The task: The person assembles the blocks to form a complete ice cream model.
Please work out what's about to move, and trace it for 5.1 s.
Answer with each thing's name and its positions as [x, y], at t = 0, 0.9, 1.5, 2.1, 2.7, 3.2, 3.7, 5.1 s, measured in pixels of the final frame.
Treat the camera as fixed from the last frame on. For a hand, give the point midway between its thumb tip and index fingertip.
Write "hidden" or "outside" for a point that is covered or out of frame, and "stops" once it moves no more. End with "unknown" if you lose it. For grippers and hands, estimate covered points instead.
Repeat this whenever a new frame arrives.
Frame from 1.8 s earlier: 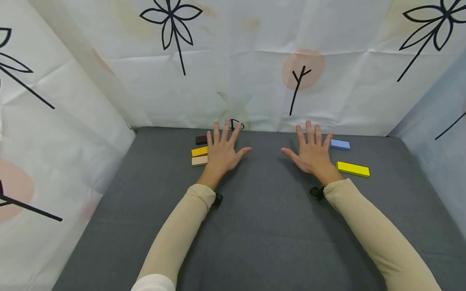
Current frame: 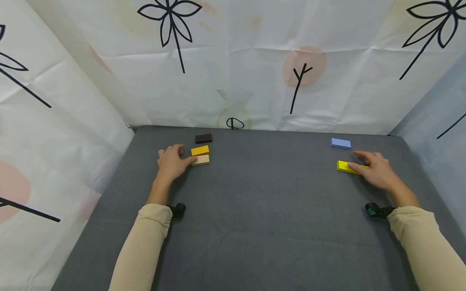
long yellow block: [352, 168] [348, 169] [336, 169] [323, 171] [309, 172] [303, 173] [294, 174] [275, 177]
beige wooden block: [201, 160] [206, 162] [216, 162] [232, 158] [243, 157] [252, 155] [259, 154] [275, 153]
left hand: [188, 151] [196, 161] [206, 160] [223, 156] [234, 154] [244, 152] [251, 151] [267, 151]
right hand: [353, 157] [347, 166] [336, 165] [321, 166] [306, 166] [300, 165] [292, 165] [280, 160]

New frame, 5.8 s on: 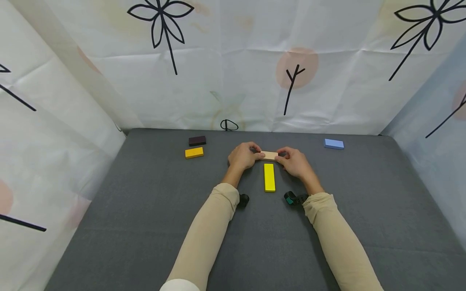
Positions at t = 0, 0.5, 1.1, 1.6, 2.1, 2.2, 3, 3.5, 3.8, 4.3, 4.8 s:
short orange-yellow block: [194, 153] [194, 153] [194, 153] [194, 153] [194, 153] [194, 153] [194, 153] [194, 153] [195, 150] [199, 154] [206, 154]
left hand: [261, 153] [260, 157] [261, 159] [255, 153] [238, 141] [235, 140] [197, 141] [186, 143] [186, 150] [191, 153] [199, 153]
right hand: [276, 155] [275, 159] [276, 161] [276, 161] [272, 171] stops

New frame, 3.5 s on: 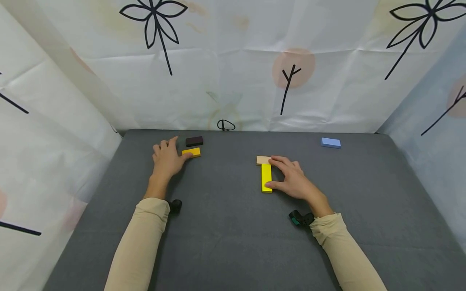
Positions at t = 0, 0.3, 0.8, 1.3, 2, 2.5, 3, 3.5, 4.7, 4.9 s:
short orange-yellow block: [191, 152] [191, 152] [195, 155] [203, 155] [221, 152] [233, 151] [245, 148] [256, 149] [266, 153] [266, 153]
left hand: [182, 144] [183, 151] [187, 154] [195, 154] [214, 151] [226, 148] [238, 147] [249, 147] [258, 151] [259, 151]

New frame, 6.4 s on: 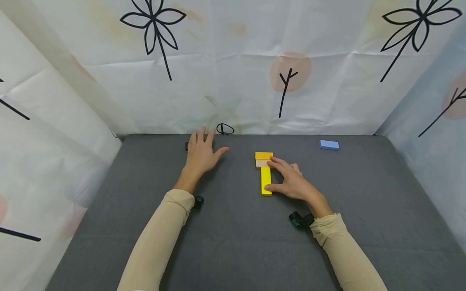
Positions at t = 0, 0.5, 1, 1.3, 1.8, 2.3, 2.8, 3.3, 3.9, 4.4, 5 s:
dark brown block: [186, 146] [186, 146] [186, 146] [196, 144] [199, 145] [211, 145] [228, 146] [244, 147] [255, 147] [262, 148] [265, 148]
left hand: [220, 138] [204, 136] [188, 138] [186, 141] [189, 143] [201, 143] [220, 145] [236, 145] [247, 144] [253, 144] [257, 145]

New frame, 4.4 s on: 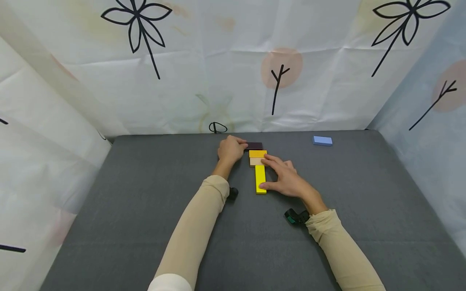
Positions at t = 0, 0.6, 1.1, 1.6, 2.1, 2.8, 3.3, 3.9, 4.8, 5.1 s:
light blue block: [323, 141] [323, 141] [323, 141] [323, 141] [323, 141] [323, 141] [322, 141] [319, 142] [298, 143] [289, 143]
left hand: [246, 143] [250, 143] [253, 145] [255, 145] [257, 152] [267, 166] unknown
right hand: [260, 173] [260, 173] [261, 172] [277, 161] [299, 146] [319, 141] [323, 142] [325, 140] [305, 141] [295, 141]

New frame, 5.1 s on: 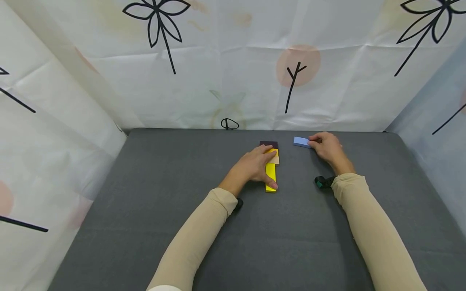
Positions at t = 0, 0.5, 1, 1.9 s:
light blue block: [302, 142] [290, 141] [282, 140] [271, 138]
right hand: [309, 141] [297, 139] [288, 138] [277, 136]

